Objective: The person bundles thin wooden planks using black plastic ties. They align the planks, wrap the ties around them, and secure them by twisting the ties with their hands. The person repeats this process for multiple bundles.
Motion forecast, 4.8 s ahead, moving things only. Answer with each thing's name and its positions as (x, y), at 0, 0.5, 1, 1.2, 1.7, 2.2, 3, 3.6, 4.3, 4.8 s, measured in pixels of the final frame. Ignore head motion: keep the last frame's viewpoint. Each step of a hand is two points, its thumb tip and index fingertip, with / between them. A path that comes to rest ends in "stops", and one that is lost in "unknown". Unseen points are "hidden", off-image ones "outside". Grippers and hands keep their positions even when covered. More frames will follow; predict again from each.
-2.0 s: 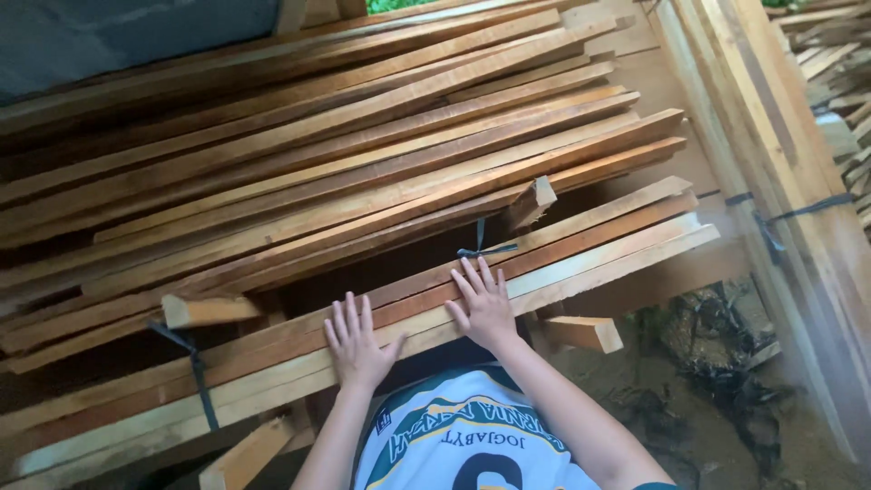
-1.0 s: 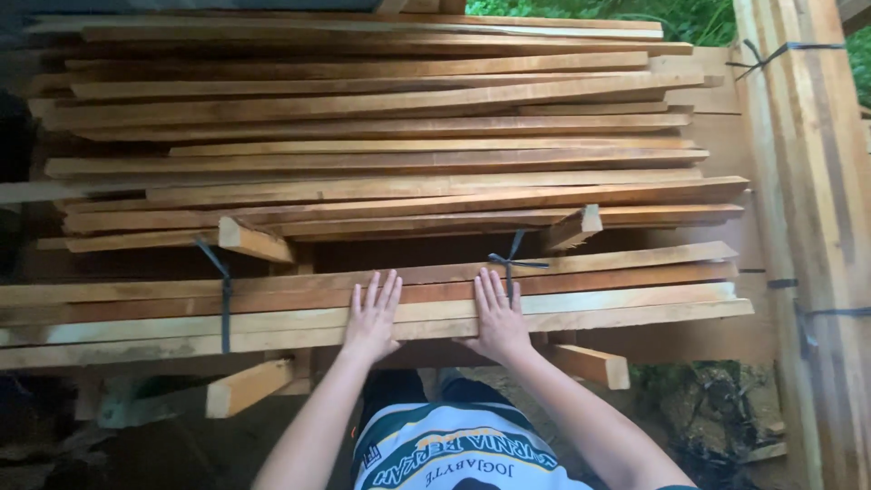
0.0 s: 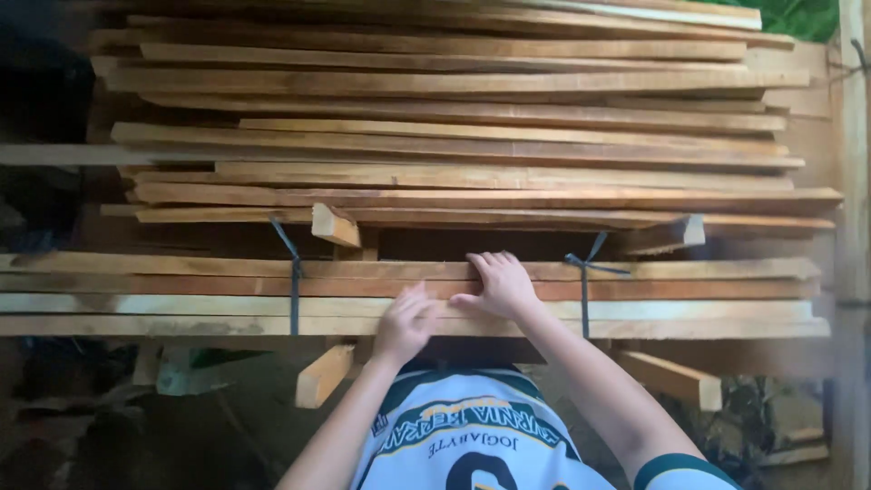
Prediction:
bundle of thin wooden planks with two black ties: (419, 299) (415, 296) (426, 288) (426, 291) (431, 293) (428, 318) (425, 331) (448, 329) (457, 331) (438, 337)
left hand: (440, 310)/(440, 301) (396, 304)/(405, 302) (408, 284)/(406, 293) (408, 290)/(407, 297) (408, 306)/(413, 310) (414, 351)/(414, 338) (456, 378)/(446, 378) (619, 316)/(576, 318) (620, 333)/(580, 318) (495, 341)/(490, 315)
right hand: (456, 304)/(470, 256) (453, 291)/(462, 268) (458, 276)/(472, 259) (456, 274)/(473, 261) (458, 294)/(471, 261) (477, 349)/(480, 299) (477, 362)/(480, 313) (648, 345)/(611, 355) (638, 319)/(597, 325) (538, 351)/(549, 325)

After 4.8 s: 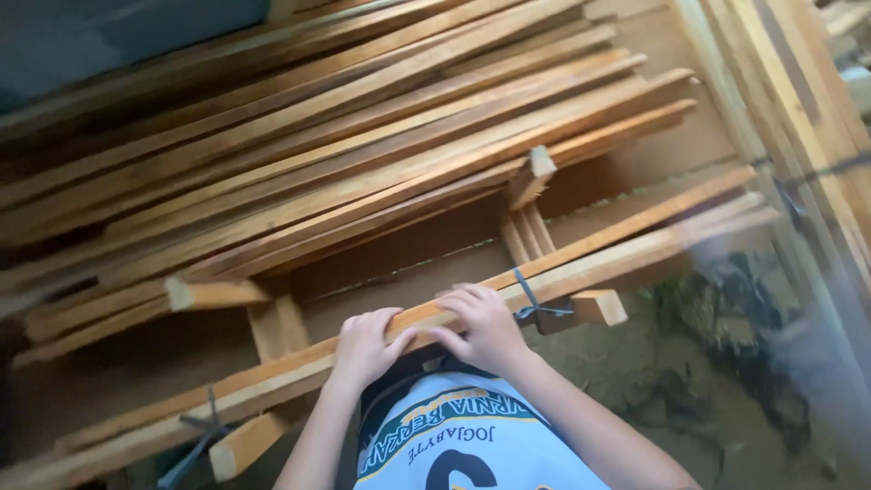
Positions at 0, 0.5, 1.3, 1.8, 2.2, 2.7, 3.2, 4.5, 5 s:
bundle of thin wooden planks with two black ties: (357, 351) (360, 356) (355, 361) (345, 368) (333, 364) (335, 360) (363, 351) (352, 328) (360, 312)
left hand: (409, 335)/(400, 313) (383, 379)/(365, 327) (379, 375)/(359, 328) (161, 467)/(138, 462) (149, 420)/(210, 396) (163, 417)/(205, 404) (257, 452)/(273, 433) (310, 349)/(335, 343) (322, 332)/(357, 340)
right hand: (430, 335)/(435, 306) (400, 367)/(401, 330) (390, 382)/(378, 330) (253, 380)/(270, 357) (176, 408)/(220, 386) (175, 399)/(218, 381) (317, 312)/(348, 322) (350, 287)/(369, 279) (497, 285)/(488, 302)

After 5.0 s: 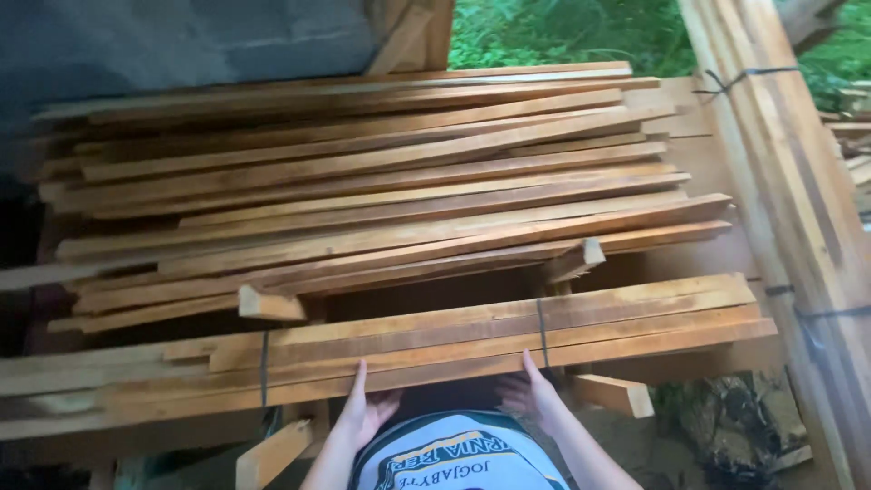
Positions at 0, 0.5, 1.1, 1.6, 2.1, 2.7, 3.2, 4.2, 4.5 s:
bundle of thin wooden planks with two black ties: (395, 351) (395, 347) (401, 342) (397, 345) (382, 347) (369, 350) (371, 352) (397, 379) (389, 398)
left hand: (358, 363)/(382, 377) (492, 333)/(467, 290) (489, 365)/(484, 285) (472, 368)/(495, 306) (345, 381)/(351, 396) (303, 370)/(333, 362) (316, 373)/(332, 365) (372, 412)/(378, 399) (382, 412)/(396, 406)
right hand: (531, 352)/(514, 366) (521, 340)/(509, 361) (521, 333)/(506, 345) (524, 330)/(509, 347) (410, 325)/(420, 302) (366, 328)/(413, 321) (375, 333)/(408, 321) (408, 410)/(416, 356) (411, 430)/(409, 378)

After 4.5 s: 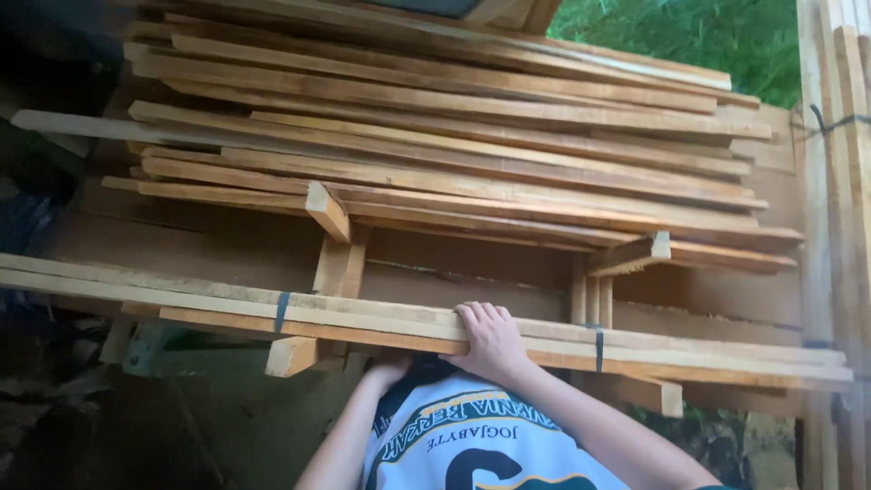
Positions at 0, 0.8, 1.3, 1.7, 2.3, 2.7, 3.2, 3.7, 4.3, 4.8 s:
bundle of thin wooden planks with two black ties: (425, 329) (448, 317) (470, 319) (447, 317) (444, 324) (446, 320) (430, 320) (414, 313) (414, 305) (438, 315)
left hand: (410, 344)/(422, 343) (623, 320)/(583, 321) (647, 313)/(613, 326) (620, 315)/(576, 327) (562, 361)/(561, 324) (565, 346)/(572, 314) (347, 325)/(348, 309) (201, 284)/(252, 281) (226, 287)/(261, 286) (299, 360)/(313, 353)
right hand: (448, 359)/(457, 311) (639, 325)/(584, 342) (626, 325)/(581, 326) (622, 324)/(583, 313) (619, 328)/(580, 322) (577, 343)/(561, 371) (390, 302)/(399, 279) (242, 280)/(276, 280) (252, 283)/(282, 278) (433, 280)/(445, 288)

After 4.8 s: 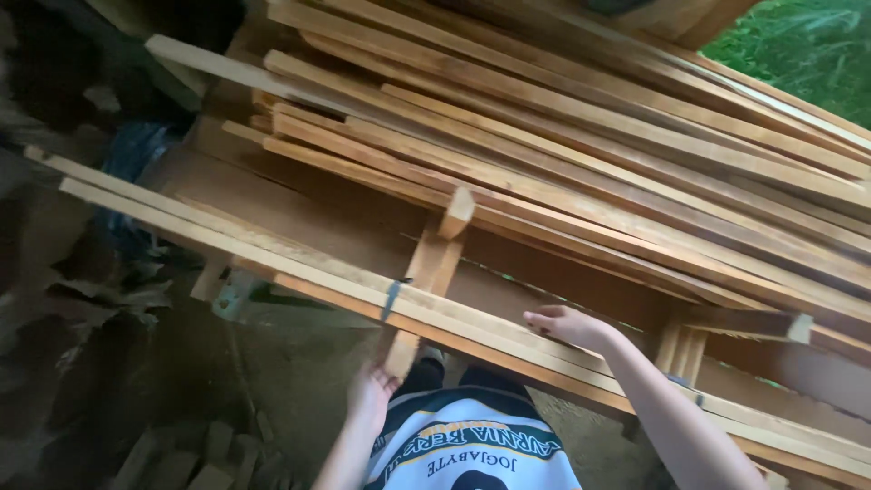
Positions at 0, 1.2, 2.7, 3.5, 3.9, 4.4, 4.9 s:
bundle of thin wooden planks with two black ties: (520, 351) (517, 349) (543, 338) (546, 345) (550, 349) (572, 351) (556, 344)
left hand: (369, 362)/(383, 357) (490, 331)/(488, 332) (533, 376)/(513, 392) (598, 373)/(588, 327) (686, 356)/(640, 350) (686, 369)/(642, 356) (668, 381)/(629, 354)
right hand: (526, 317)/(529, 324) (520, 320)/(516, 338) (620, 333)/(615, 334) (605, 366)/(628, 335) (742, 415)/(663, 411) (773, 404)/(699, 408) (745, 408)/(680, 405)

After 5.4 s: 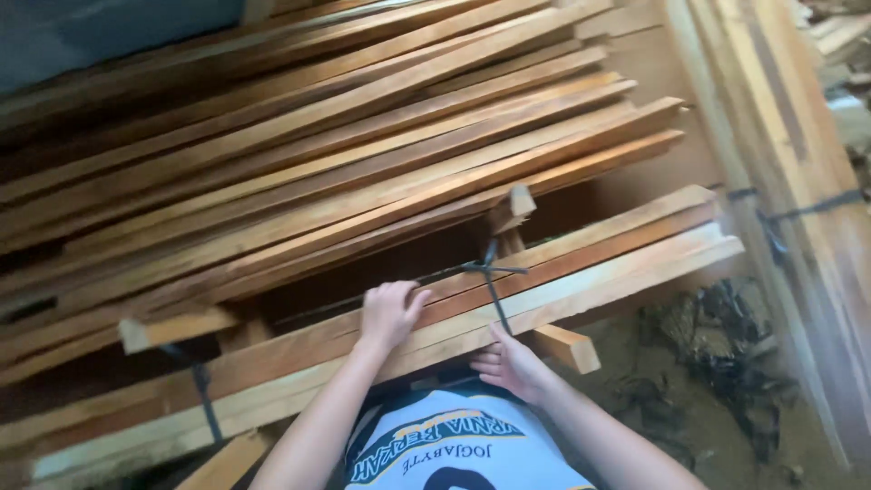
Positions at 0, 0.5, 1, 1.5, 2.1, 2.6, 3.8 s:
bundle of thin wooden planks with two black ties: (347, 354) (331, 363) (322, 363) (314, 372) (315, 375) (278, 372) (314, 360)
left hand: (426, 295)/(418, 285) (344, 306)/(345, 309) (338, 305)/(340, 314) (290, 418)/(288, 409) (308, 409)/(310, 418) (139, 436)/(169, 442) (248, 479)/(269, 475)
right hand: (493, 315)/(480, 347) (341, 317)/(378, 316) (339, 318)/(360, 309) (316, 335)/(350, 325) (270, 359)/(272, 339) (97, 422)/(147, 380) (290, 351)/(303, 309)

